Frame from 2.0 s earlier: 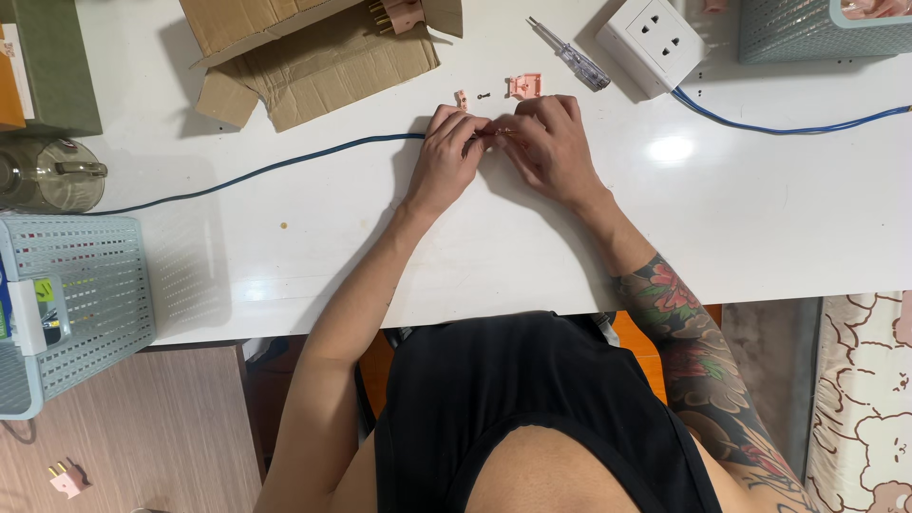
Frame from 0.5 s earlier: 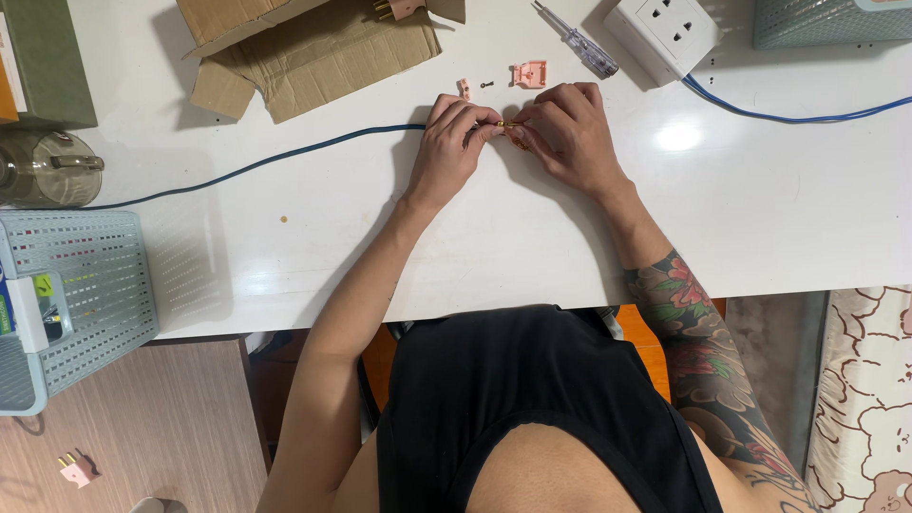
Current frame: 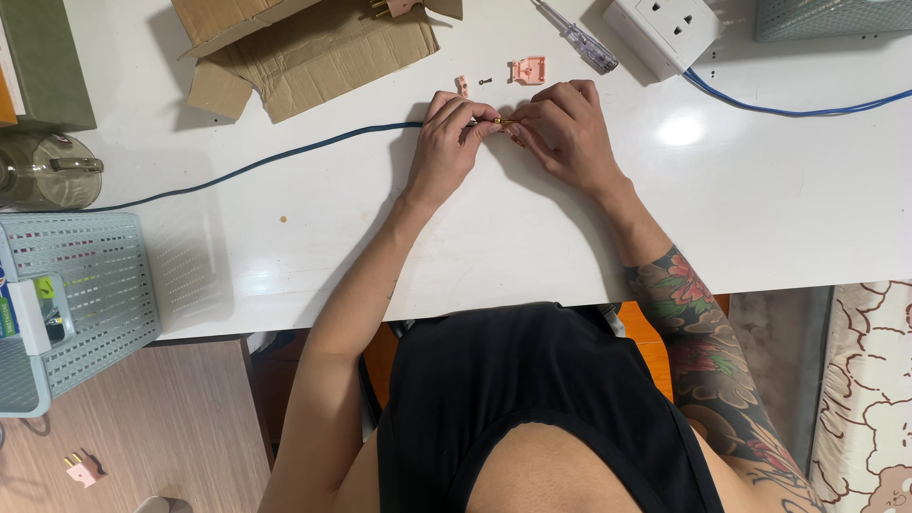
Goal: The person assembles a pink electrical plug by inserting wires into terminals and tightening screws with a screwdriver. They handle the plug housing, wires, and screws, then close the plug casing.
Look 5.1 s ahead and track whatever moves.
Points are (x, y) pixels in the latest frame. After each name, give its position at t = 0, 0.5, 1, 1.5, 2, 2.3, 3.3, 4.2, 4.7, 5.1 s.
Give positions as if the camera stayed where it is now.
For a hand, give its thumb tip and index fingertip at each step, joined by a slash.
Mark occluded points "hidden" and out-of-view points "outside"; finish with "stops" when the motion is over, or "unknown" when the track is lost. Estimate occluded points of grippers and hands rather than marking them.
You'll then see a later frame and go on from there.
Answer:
right hand: (514, 122)/(518, 115) (503, 115)/(492, 111) (509, 114)/(501, 111) (518, 109)/(497, 111) (500, 108)/(511, 108) (506, 115)/(513, 103) (506, 113)/(496, 107) (512, 119)/(517, 109) (510, 114)/(512, 103) (498, 106)/(506, 109)

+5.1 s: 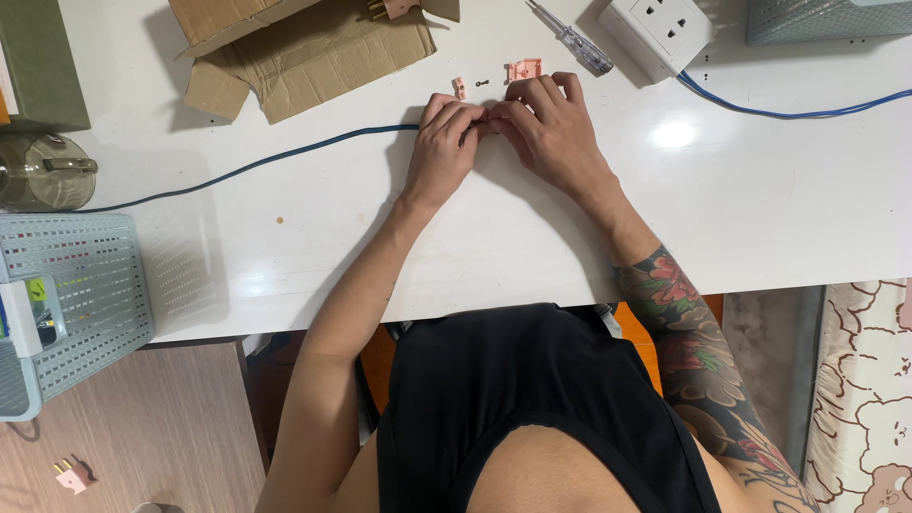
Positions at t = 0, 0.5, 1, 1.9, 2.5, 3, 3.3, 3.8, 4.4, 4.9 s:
clear-handled screwdriver: (573, 41) (573, 41) (573, 41) (574, 30) (498, 82) (488, 93) (487, 93) (484, 95) (473, 107) (464, 113)
right hand: (495, 107)/(502, 110) (493, 106)/(502, 107) (493, 105)/(509, 108) (589, 44)/(603, 31) (498, 81)/(508, 56) (480, 97)/(488, 76) (479, 97)/(485, 78) (483, 99)/(477, 59) (465, 99)/(470, 94) (457, 106)/(454, 99)

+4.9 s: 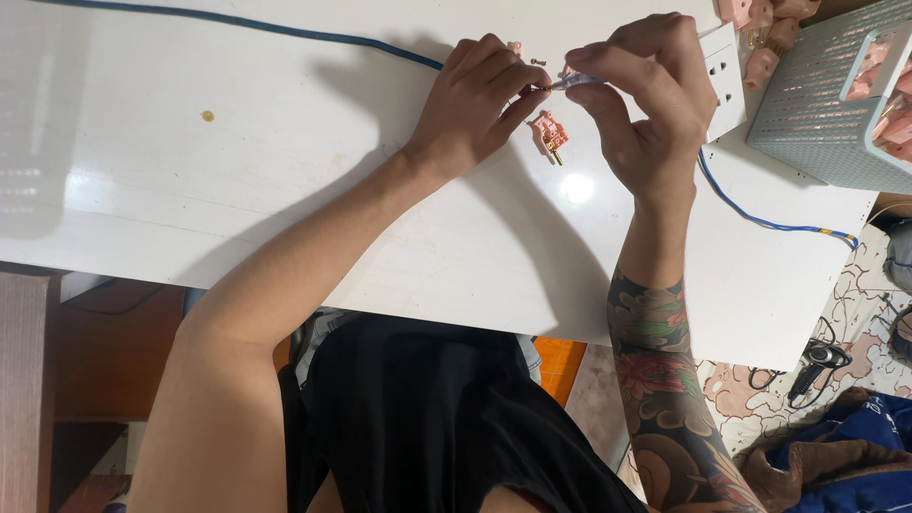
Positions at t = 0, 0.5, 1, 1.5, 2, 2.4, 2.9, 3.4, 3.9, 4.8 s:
clear-handled screwdriver: (581, 80) (590, 76) (589, 77) (656, 89) (642, 94) stops
brass plug pin: (556, 88) (558, 87) (556, 81) (562, 64) (567, 65) (563, 72) (558, 80) (555, 115) stops
brass plug pin: (554, 152) (554, 152) (554, 152) (554, 152) hidden hidden hidden (552, 144) (551, 145) (565, 137)
left hand: (544, 87)/(543, 88) (543, 86)/(541, 86) (549, 85)/(546, 80) (534, 74)/(545, 36) (531, 70)/(545, 37) (549, 101)/(547, 79) (541, 78)/(524, 78) (541, 143)/(532, 122) (537, 131)/(557, 129) (529, 141)/(549, 126)
right hand: (577, 66)/(578, 55) (582, 68)/(610, 57) (584, 69)/(586, 65) (665, 114)/(676, 105) (536, 121)/(550, 104) (543, 94)/(546, 102) (563, 148)/(579, 144) (559, 151)/(566, 140) (556, 151)/(563, 144) (568, 146)/(575, 121)

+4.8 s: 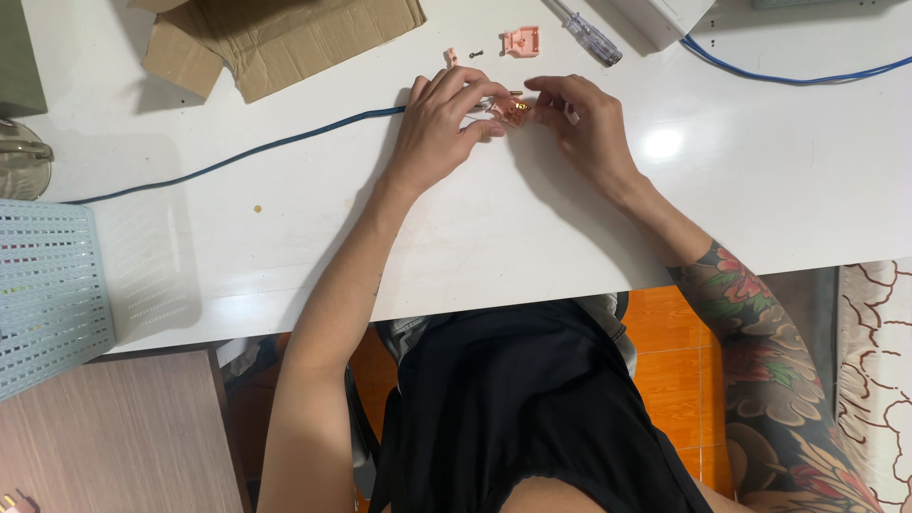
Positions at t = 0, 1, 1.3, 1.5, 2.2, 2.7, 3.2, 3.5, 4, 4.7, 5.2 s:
brass plug pin: (513, 93) (509, 78) (513, 77) (515, 77) (510, 71) (514, 76) (513, 78) (514, 72) (514, 73) (512, 72) (505, 64)
brass plug pin: (522, 105) (509, 101) (508, 105) (508, 104) (508, 104) (507, 106) (505, 104) (508, 101) (507, 101) (500, 101) (501, 93)
left hand: (496, 125)/(504, 104) (487, 104)/(498, 107) (496, 103)/(498, 105) (500, 108)/(502, 104) (491, 97)/(492, 100) (498, 112)/(498, 101) (501, 108)/(503, 96) (500, 105)/(500, 97) (498, 102)/(500, 95) (492, 101)/(490, 97) (491, 93)/(490, 92)
right hand: (536, 111)/(528, 87) (522, 104)/(513, 97) (517, 109)/(509, 98) (517, 107)/(513, 98) (516, 106)/(513, 98) (514, 104)/(509, 99) (527, 106)/(509, 90) (519, 104)/(514, 87) (521, 101)/(517, 99) (511, 114)/(520, 87) (514, 117)/(502, 103)

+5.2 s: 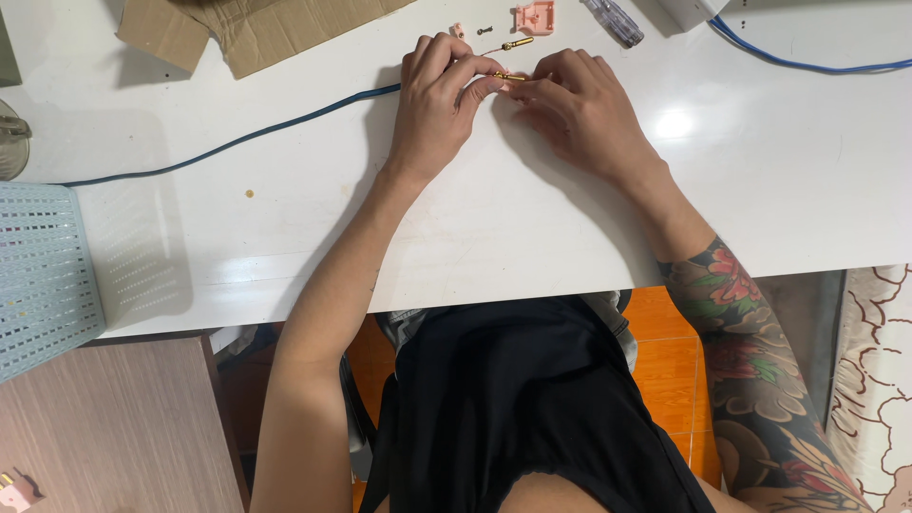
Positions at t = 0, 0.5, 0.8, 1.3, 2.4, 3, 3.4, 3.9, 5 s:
pink plug housing half with pin slots: (519, 94) (523, 92) (555, 47) (565, 37) stops
brass plug pin: (517, 43) (516, 40) (511, 36) (510, 34) (501, 32) (499, 53) (505, 47) (502, 45) (496, 41)
brass plug pin: (512, 76) (509, 75) (506, 72) (506, 70) (487, 67) hidden hidden hidden hidden
left hand: (501, 75)/(499, 73) (494, 72)/(497, 75) (492, 70)/(491, 67) (494, 69)/(494, 64) (480, 63)/(480, 59) (456, 69)/(473, 82) (465, 73)/(479, 75) (468, 73)/(478, 74) (483, 69)/(477, 70)
right hand: (524, 102)/(512, 86) (543, 83)/(530, 68) (565, 54)/(558, 46) (530, 47)/(529, 42) (510, 44)/(513, 53) (494, 54)/(502, 63) (491, 60)/(500, 62) (486, 65)/(494, 63) (520, 73)/(525, 79)

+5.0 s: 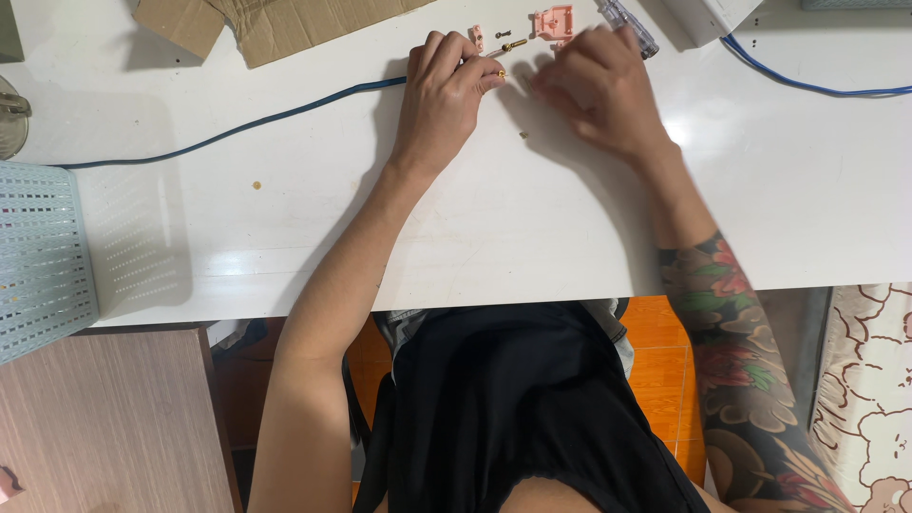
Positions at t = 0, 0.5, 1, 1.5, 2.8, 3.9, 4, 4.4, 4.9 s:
brass plug pin: (514, 44) (513, 41) (514, 39) (513, 36) (522, 48) (528, 60) (528, 60) (529, 60) (527, 52)
right hand: (536, 78)/(541, 84) (499, 127)/(502, 130) (543, 93)/(540, 95) (543, 92)/(550, 92) (539, 66)/(539, 76) (534, 76)/(534, 86) (535, 76)/(534, 85) (526, 74)/(522, 82) (521, 84)/(522, 82)

